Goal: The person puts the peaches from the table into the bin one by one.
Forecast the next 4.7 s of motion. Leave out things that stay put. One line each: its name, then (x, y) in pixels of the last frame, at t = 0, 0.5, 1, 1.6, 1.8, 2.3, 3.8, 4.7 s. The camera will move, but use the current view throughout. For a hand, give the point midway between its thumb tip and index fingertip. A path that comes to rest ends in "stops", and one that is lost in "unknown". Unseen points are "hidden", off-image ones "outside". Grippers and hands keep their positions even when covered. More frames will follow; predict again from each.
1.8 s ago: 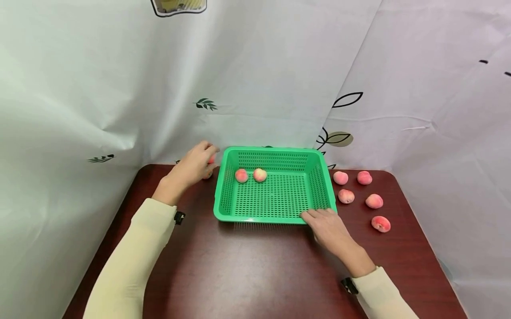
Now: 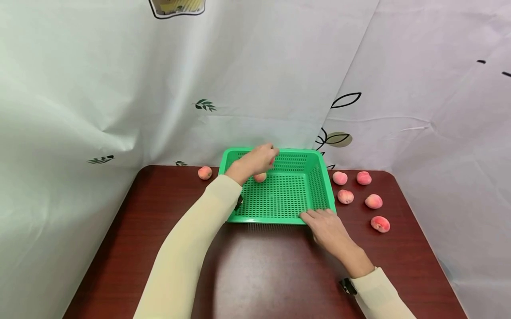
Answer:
left hand: (272, 164) (280, 170) (282, 172) (282, 179) (281, 180) (281, 183) (287, 178) (287, 166)

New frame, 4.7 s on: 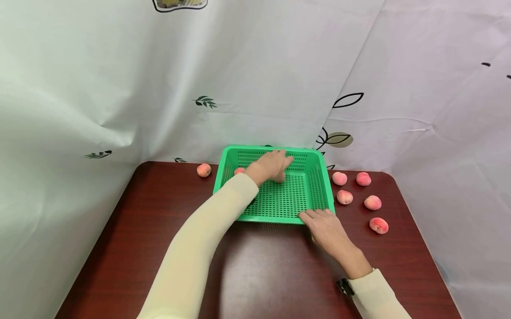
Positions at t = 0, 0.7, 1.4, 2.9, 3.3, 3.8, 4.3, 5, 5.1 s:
left hand: (287, 166) (276, 154) (239, 149) (203, 165) (207, 170) (208, 172) (206, 176) (200, 174) (199, 173)

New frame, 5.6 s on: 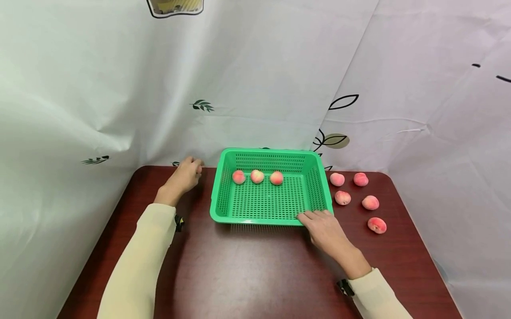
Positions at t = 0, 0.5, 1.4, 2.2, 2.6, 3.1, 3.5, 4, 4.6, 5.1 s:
pink-orange peach: hidden hidden (212, 153) (236, 149) (251, 150) (265, 150) (273, 151) hidden hidden hidden
left hand: (196, 170) (198, 164) (212, 157) (238, 153) (252, 157) (268, 156) (276, 156) (284, 160) (293, 162) (299, 166)

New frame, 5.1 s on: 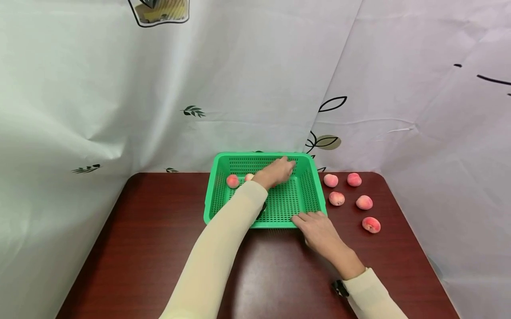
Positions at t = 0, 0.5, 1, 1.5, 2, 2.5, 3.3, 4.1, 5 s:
left hand: (292, 168) (293, 173) (292, 180) (291, 182) (291, 181) (294, 178) (295, 172) (273, 174) (249, 213)

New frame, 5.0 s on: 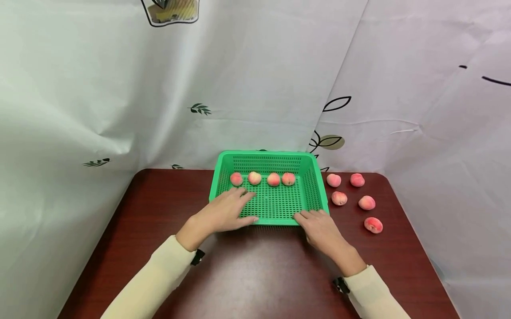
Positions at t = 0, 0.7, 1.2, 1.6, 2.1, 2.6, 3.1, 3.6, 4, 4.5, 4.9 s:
left hand: (252, 210) (242, 224) (236, 227) (228, 224) stops
right hand: (302, 224) (302, 224) (301, 224) (300, 224) (298, 224) (304, 218) (323, 208) (351, 202) (358, 210) (363, 222) (363, 228)

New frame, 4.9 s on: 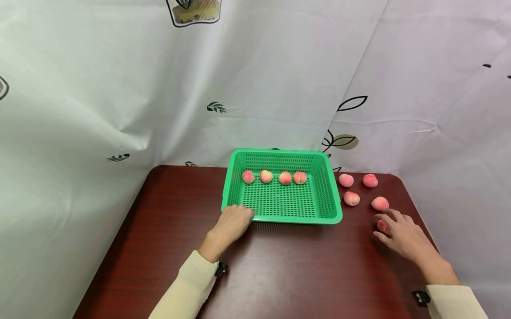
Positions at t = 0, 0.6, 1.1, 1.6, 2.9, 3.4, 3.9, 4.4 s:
flattish red-pink peach: (386, 226) hidden hidden hidden hidden hidden (364, 183) (340, 176)
right hand: (376, 229) (373, 231) (378, 233) (377, 232) (373, 219) (370, 203) (359, 188) (335, 181)

